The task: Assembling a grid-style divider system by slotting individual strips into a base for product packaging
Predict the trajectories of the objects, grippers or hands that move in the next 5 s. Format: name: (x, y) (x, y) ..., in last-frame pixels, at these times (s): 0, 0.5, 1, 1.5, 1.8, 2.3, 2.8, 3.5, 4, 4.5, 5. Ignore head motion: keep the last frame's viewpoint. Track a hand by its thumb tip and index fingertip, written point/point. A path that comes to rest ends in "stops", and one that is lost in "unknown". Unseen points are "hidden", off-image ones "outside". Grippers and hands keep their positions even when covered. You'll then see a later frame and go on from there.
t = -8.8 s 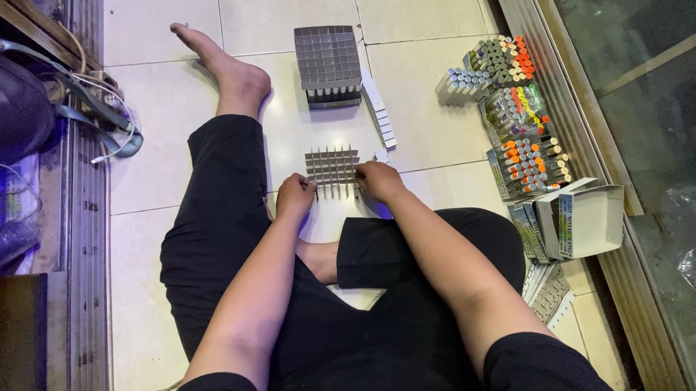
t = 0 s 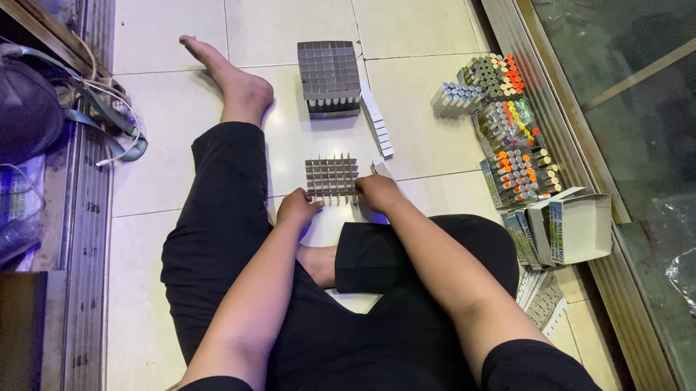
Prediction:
small cardboard grid divider: (332, 179) (332, 180) (333, 180) (333, 179) (333, 180) (333, 177) (325, 184) (323, 172) (320, 170) (342, 147) (402, 104)
left hand: (238, 99)/(203, 63) (240, 102)/(207, 65) (260, 129)/(231, 108) (282, 152)/(260, 143) (293, 165)/(276, 159) (312, 184)/(302, 179) (324, 188)/(319, 186) (318, 178)/(318, 172) (321, 180)/(319, 174) (323, 169)/(321, 167) (321, 159)/(325, 176)
right hand: (361, 193)/(362, 195) (361, 196)/(359, 193) (360, 197)/(359, 195) (375, 176)/(376, 173) (396, 175)/(398, 172) (357, 172)/(359, 153) (341, 195)/(329, 189) (330, 182)/(333, 173) (331, 181)/(334, 173) (354, 155)/(355, 147) (411, 112)/(409, 106)

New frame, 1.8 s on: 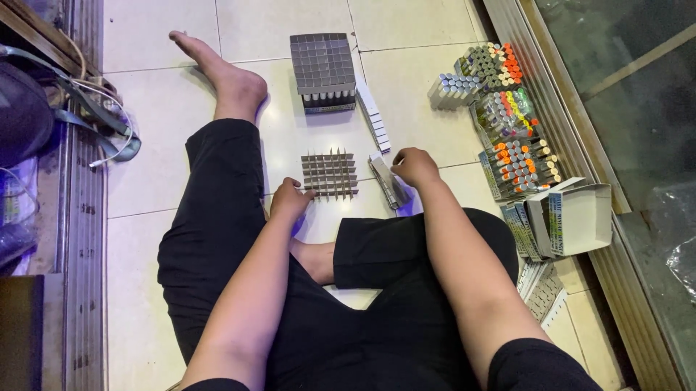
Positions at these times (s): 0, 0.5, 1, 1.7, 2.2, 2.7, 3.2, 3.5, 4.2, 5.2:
small cardboard grid divider: (329, 175) (329, 173) (321, 180) (319, 168) (316, 166) (338, 142) (398, 96) (384, 89) (371, 76) (370, 85)
left hand: (289, 161)/(272, 155) (309, 179)/(298, 175) (321, 184)/(316, 182) (315, 174)/(315, 167) (318, 175)/(316, 170) (319, 164)/(317, 162) (317, 154)/(321, 171) (323, 166)/(323, 178) (327, 180)/(326, 187) (330, 174)/(330, 180)
right hand: (393, 168)/(395, 165) (354, 167)/(355, 147) (338, 190)/(326, 184) (326, 178)/(329, 168) (327, 176)/(330, 168) (350, 149)/(351, 141) (408, 104)/(405, 98) (391, 98)/(392, 99) (366, 113)/(386, 84) (385, 100)/(396, 86)

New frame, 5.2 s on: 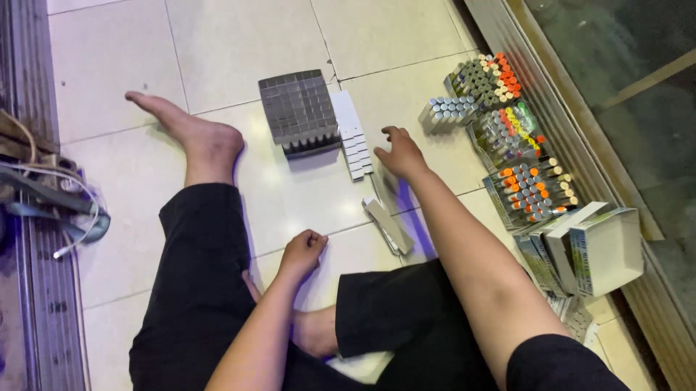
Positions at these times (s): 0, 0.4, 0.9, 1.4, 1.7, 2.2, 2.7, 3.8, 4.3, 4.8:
stack of slotted cardboard strips: (386, 226) (391, 217) (381, 216) (408, 210) (411, 220) (411, 232) (410, 271) stops
white slotted base strip: hidden hidden hidden hidden hidden hidden (398, 189) (316, 233) (314, 237) (315, 225)
left hand: (323, 236)/(323, 240) (324, 237)/(320, 238) (323, 260)/(317, 258) (324, 264)/(318, 265) (323, 259)/(320, 260) (324, 261)/(319, 262) (326, 257)/(322, 257) (315, 234)/(313, 234) (307, 233)/(303, 229) (297, 230)/(288, 220)
right hand: (375, 146)/(385, 127) (385, 220)/(398, 196) (388, 223)/(397, 209) (404, 218)/(421, 200) (414, 211)/(428, 202) (411, 211)/(427, 208) (403, 187)/(394, 184) (333, 242)/(338, 234) (342, 236)/(344, 227) (363, 224)/(366, 212)

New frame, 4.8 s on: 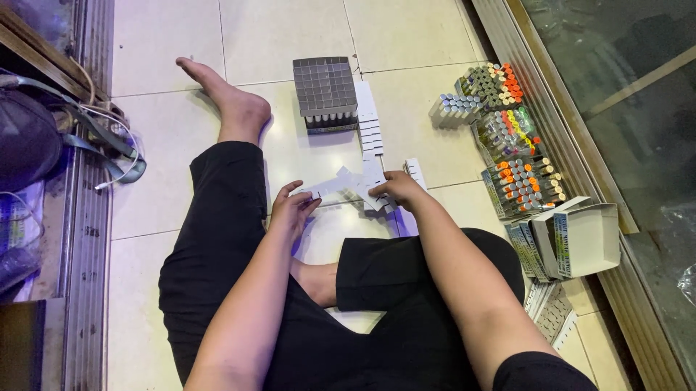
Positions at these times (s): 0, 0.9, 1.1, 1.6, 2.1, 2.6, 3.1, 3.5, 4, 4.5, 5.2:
white slotted base strip: (325, 189) (331, 192) (333, 190) (335, 192) (337, 196) (334, 193) (337, 196) (326, 192) (317, 190) (324, 188) (321, 185)
grey-white slotted cross strip: (373, 177) (355, 182) (357, 181) (355, 184) (351, 186) (350, 185) (348, 186) (341, 177) (324, 172) stops
grey-white slotted cross strip: hidden hidden hidden hidden hidden hidden hidden hidden (350, 199) (350, 162) (372, 147)
left hand: (309, 191)/(301, 183) (329, 204)/(322, 188) (331, 206)/(324, 188) (336, 208)/(330, 191) (339, 210)/(333, 192) (335, 207)/(329, 190) (337, 211)/(333, 193) (329, 205)/(322, 190) (321, 200)/(314, 191) (326, 199)/(320, 189) (324, 196)/(319, 187)
right hand: (369, 193)/(372, 185) (357, 183)/(357, 177) (359, 180)/(358, 173) (358, 182)/(355, 176) (353, 185)/(351, 179) (353, 186)/(350, 181) (350, 187)/(348, 182) (359, 191)/(361, 182) (364, 207)/(368, 198) (367, 177)/(361, 164) (367, 163)/(367, 155)

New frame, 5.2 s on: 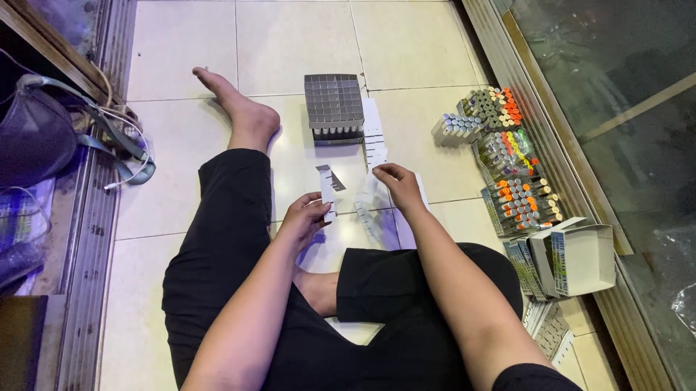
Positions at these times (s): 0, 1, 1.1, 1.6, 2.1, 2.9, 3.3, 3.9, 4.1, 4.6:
grey-white slotted cross strip: (334, 179) (329, 172) (329, 173) (333, 171) (333, 171) (335, 174) (323, 169) (326, 168) (328, 170) (332, 170)
grey-white slotted cross strip: (378, 160) (349, 189) (349, 189) (348, 191) (347, 191) (336, 185) (328, 179) (327, 177) (329, 177) (333, 178)
grey-white slotted cross strip: (371, 223) (371, 223) (371, 223) (371, 223) (371, 223) (362, 212) (372, 193) (345, 192) stops
right hand: (373, 175)/(373, 168) (356, 195)/(356, 186) (356, 195)/(356, 186) (355, 197)/(355, 188) (355, 197)/(354, 188) (361, 230)/(378, 216) (376, 206)/(381, 196) (352, 203)/(347, 200) stops

